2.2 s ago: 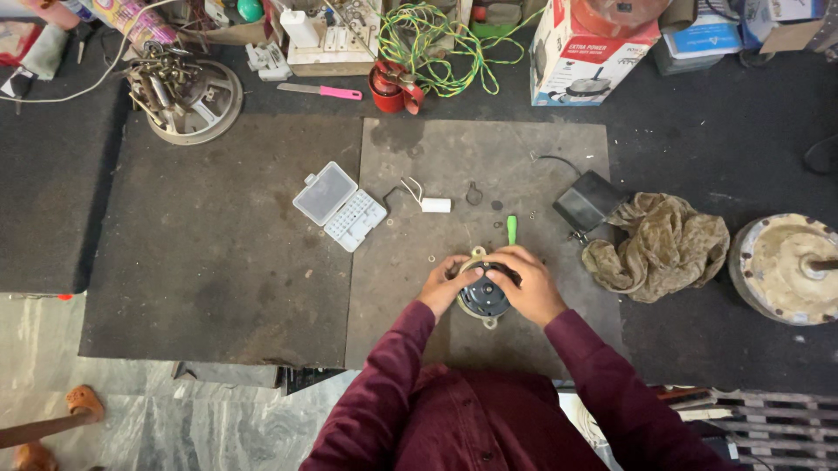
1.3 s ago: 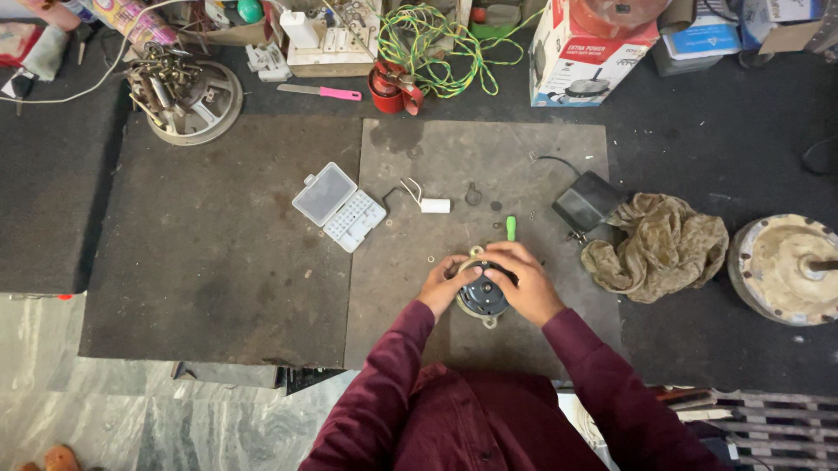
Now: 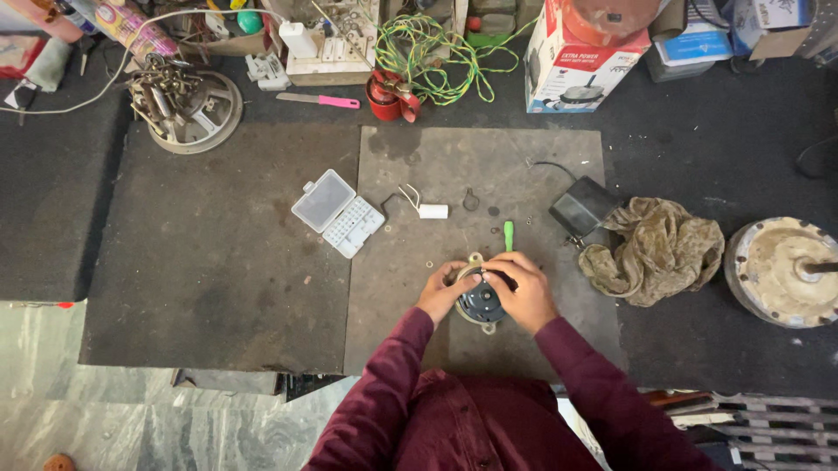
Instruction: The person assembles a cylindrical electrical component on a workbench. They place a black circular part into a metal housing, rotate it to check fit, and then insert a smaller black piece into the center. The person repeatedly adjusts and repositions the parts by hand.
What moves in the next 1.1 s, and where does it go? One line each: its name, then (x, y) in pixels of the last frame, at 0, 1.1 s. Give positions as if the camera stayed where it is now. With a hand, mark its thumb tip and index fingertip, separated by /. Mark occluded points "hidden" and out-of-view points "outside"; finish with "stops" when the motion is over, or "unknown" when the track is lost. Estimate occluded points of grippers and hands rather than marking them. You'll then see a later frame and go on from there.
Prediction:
black circular plate: (483, 298) (500, 294)
left hand: (476, 279)/(470, 266) (497, 290)/(473, 263)

